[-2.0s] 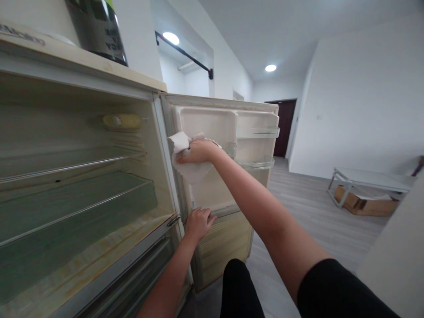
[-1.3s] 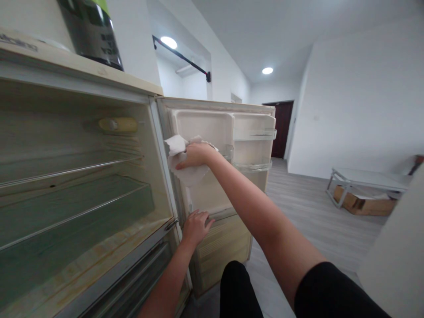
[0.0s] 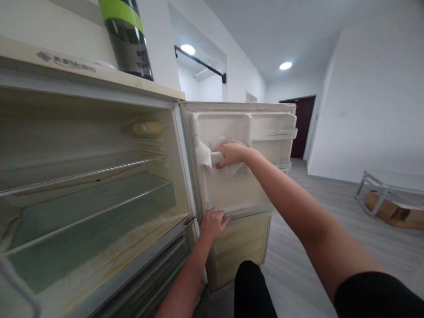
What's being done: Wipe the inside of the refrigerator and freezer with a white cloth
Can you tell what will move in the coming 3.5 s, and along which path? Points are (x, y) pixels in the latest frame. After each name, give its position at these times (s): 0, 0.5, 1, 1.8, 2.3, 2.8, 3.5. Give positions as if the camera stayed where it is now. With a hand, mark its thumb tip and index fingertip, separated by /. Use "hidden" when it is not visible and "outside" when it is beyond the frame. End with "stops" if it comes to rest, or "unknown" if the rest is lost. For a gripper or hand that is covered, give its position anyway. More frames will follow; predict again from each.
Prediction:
white cloth: (212, 155) (219, 156) (237, 106) (222, 132) (206, 140) (223, 138) (200, 165)
right hand: (218, 168)/(215, 158) (225, 167)/(226, 158) (218, 121)/(220, 113) (223, 141)/(223, 121) (206, 146)/(204, 141) (224, 146)/(222, 146) (201, 176)/(189, 163)

